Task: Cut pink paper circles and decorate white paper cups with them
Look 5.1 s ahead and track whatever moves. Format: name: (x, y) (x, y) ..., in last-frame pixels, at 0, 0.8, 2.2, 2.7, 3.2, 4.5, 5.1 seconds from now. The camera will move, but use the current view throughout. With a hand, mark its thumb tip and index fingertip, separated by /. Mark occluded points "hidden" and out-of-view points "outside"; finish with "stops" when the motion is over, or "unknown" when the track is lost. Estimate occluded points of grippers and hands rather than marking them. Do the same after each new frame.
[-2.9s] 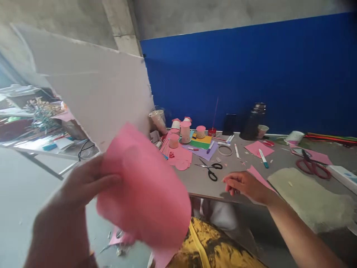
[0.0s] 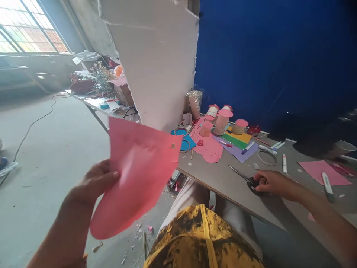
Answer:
large pink paper sheet: (137, 173) (119, 200) (101, 216) (25, 212) (158, 161) (242, 172) (240, 171)
black-handled scissors: (248, 180) (242, 180) (242, 180) (242, 180) (242, 180) (242, 180) (300, 177)
crumpled pink paper scrap: hidden hidden (132, 179) (157, 195) (170, 198) hidden hidden
left hand: (122, 174)/(131, 166) (126, 202)/(130, 182) (102, 192)/(93, 204) (15, 189)/(19, 199) (147, 167)/(149, 162) (246, 201)/(256, 198) (252, 206)/(255, 197)
right hand: (253, 182)/(255, 180) (118, 193)/(130, 197) (147, 175)/(146, 175) (158, 187)/(161, 184) (230, 179)/(229, 180) (282, 191)/(281, 194) (295, 189)/(296, 190)

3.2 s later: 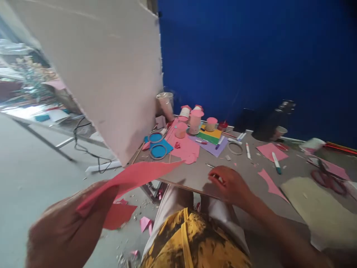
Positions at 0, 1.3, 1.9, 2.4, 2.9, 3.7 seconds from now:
large pink paper sheet: (126, 182) (218, 167) (216, 167) (223, 184) (229, 180) (230, 181)
black-handled scissors: (215, 168) (215, 168) (260, 162) (283, 173) (293, 183) (278, 170)
left hand: (108, 195)/(113, 186) (225, 195)/(233, 189) (230, 198)/(231, 188) (228, 166)/(227, 156) (233, 157)/(226, 156) (237, 157)/(229, 157)
right hand: (209, 178)/(208, 180) (250, 176)/(250, 179) (258, 172)/(259, 172) (279, 188)/(272, 189) (275, 195)/(277, 200) (268, 184)/(274, 196)

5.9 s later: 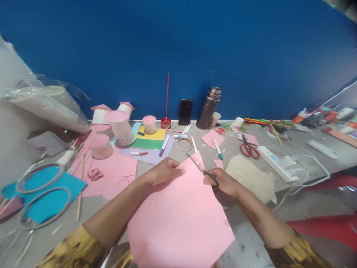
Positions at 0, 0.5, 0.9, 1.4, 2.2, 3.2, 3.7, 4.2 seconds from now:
large pink paper sheet: (180, 217) (169, 194) (156, 172) (159, 206) (177, 198) (166, 186) stops
black-handled scissors: (204, 172) (216, 178) (242, 198) (228, 180) (235, 175) (227, 172) (221, 168) hidden
small triangular pink paper scrap: (198, 159) (204, 184) (211, 208) (226, 263) hidden hidden hidden hidden
left hand: (187, 175)/(180, 179) (172, 160)/(167, 163) (154, 147)/(150, 146) (171, 161)/(163, 164) (181, 218)/(180, 183) (166, 198)/(170, 175) (176, 206)/(179, 183) (174, 206)/(179, 182)
right hand: (201, 179)/(210, 187) (216, 185)/(227, 192) (249, 211)/(252, 198) (232, 187)/(240, 185) (234, 179)/(242, 179) (231, 178)/(235, 178) (224, 174)/(227, 177) (191, 151)/(189, 153)

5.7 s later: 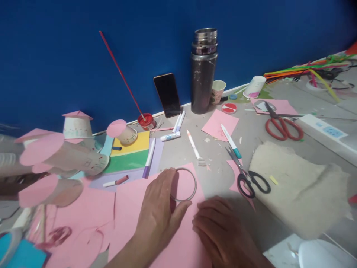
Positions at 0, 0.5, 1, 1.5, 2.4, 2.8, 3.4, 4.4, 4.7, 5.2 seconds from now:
white marker with teal cap: (230, 141) (230, 141) (230, 141) (230, 141) (230, 141) (235, 139) (229, 138) (248, 98) (251, 91) (244, 98)
left hand: (184, 198)/(177, 172) (187, 199)/(174, 171) (187, 197)/(175, 170) (184, 203)/(188, 192) (182, 202)/(190, 191) (180, 196)/(186, 187) (182, 202)/(189, 193) (181, 195)/(189, 183) (182, 195)/(186, 180) (183, 194)/(186, 181)
right hand: (199, 222)/(193, 229) (201, 221)/(191, 228) (199, 223)/(192, 229) (200, 224)/(193, 233) (238, 140)/(225, 139) (238, 135)/(234, 134) (229, 136)/(230, 138) unknown

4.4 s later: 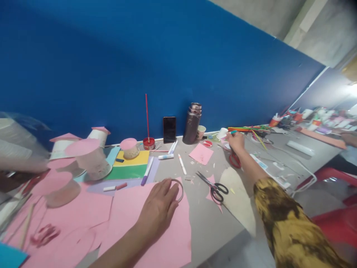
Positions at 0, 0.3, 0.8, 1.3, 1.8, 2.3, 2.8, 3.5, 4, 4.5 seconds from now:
white marker with teal cap: (219, 139) (221, 136) (215, 139) (190, 164) (188, 167) (199, 183) (198, 197) (188, 205) (193, 184) (183, 183)

